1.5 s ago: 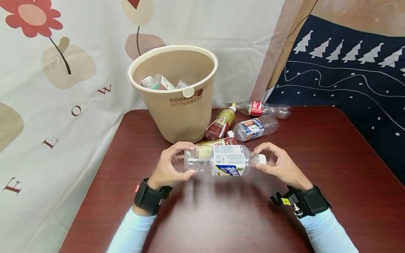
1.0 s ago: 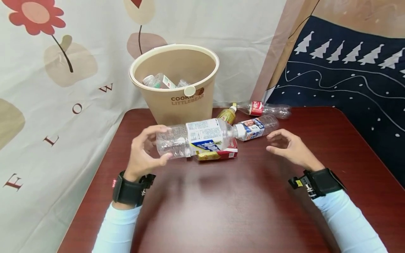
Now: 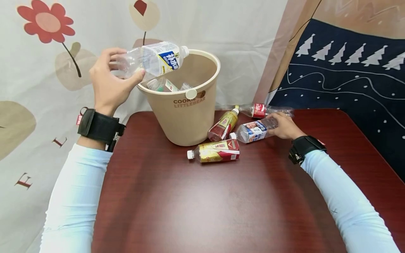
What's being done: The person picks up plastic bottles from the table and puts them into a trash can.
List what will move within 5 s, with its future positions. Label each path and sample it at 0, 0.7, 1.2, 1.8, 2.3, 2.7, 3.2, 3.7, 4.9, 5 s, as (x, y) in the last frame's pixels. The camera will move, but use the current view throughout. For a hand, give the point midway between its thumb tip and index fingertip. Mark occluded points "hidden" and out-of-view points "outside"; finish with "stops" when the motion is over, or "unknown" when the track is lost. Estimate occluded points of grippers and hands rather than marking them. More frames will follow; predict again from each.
clear bottle with white, blue and yellow label: (151, 60) (193, 83) stops
clear bottle with blue and orange portrait label: (256, 131) (256, 131) (256, 131) (260, 134) (263, 128) (252, 140) (245, 152) (236, 155) (225, 152) (222, 148)
left hand: (134, 59) (162, 57) (159, 58) (169, 105) (165, 127) (183, 140) (203, 152) (200, 158) (189, 154) (185, 152)
right hand: (269, 125) (268, 128) (269, 129) (276, 131) (283, 125) (277, 136) (270, 150) (261, 154) (260, 149) (261, 147)

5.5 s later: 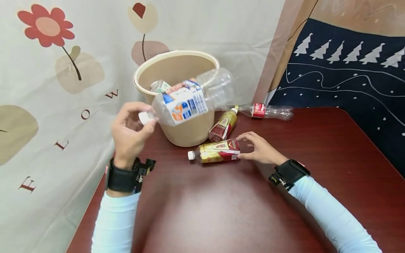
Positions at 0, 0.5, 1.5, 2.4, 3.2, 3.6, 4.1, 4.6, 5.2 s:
clear bottle with blue and orange portrait label: (189, 99) (163, 69) (175, 73) (179, 72) stops
red and gold tea bottle: (216, 152) (218, 153) (219, 153) (226, 149) (229, 149) (230, 150) (230, 152) (230, 152) (225, 151)
left hand: (152, 114) (134, 70) (156, 64) (151, 101) (192, 147) (200, 154) (198, 157) (199, 156) (194, 154)
right hand: (239, 149) (235, 151) (235, 153) (247, 150) (256, 151) (257, 151) (255, 153) (254, 153) (255, 149)

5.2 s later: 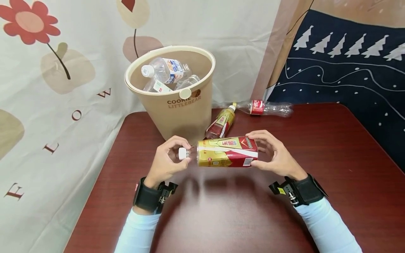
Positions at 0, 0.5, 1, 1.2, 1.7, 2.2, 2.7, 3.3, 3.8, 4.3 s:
red and gold tea bottle: (222, 153) (183, 99) (166, 57) (167, 54) (182, 66) stops
clear cola bottle with red label and yellow cap: (263, 108) (263, 108) (265, 109) (265, 108) (264, 110) (263, 111) (272, 110) (265, 116) (246, 137) (235, 149)
left hand: (190, 156) (150, 118) (139, 67) (144, 58) (168, 63) (160, 63) (158, 95) (174, 131) (184, 142) (190, 147)
right hand: (253, 150) (289, 117) (292, 108) (289, 110) (287, 112) (285, 115) (295, 111) (295, 120) (281, 137) (272, 147)

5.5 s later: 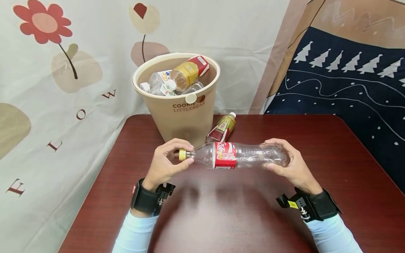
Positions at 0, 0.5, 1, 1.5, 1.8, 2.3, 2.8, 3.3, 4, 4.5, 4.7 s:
clear cola bottle with red label and yellow cap: (235, 156) (225, 151) (194, 109) (164, 60) (153, 56) (162, 67) stops
red and gold tea bottle: (222, 130) (222, 130) (222, 130) (222, 130) (223, 131) (223, 133) (223, 139) (225, 143) (237, 149) (228, 154) (225, 155)
left hand: (192, 157) (183, 154) (154, 124) (129, 73) (128, 61) (136, 62) (121, 67) (159, 125) (187, 143) (198, 150) (201, 153)
right hand: (267, 155) (261, 153) (250, 132) (239, 116) (236, 112) (234, 116) (234, 121) (243, 133) (266, 153) (263, 160) (261, 161)

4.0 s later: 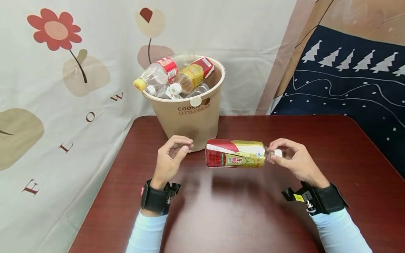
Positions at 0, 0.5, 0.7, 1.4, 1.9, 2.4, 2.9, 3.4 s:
red and gold tea bottle: (240, 154) (230, 160) (227, 160) (228, 162) (223, 159) (215, 154) (193, 104) (190, 74)
left hand: (191, 145) (202, 153) (205, 156) (203, 159) (203, 157) (191, 151) (168, 103) (173, 66)
right hand: (272, 156) (268, 163) (266, 164) (263, 164) (260, 164) (258, 161) (259, 162) (256, 172)

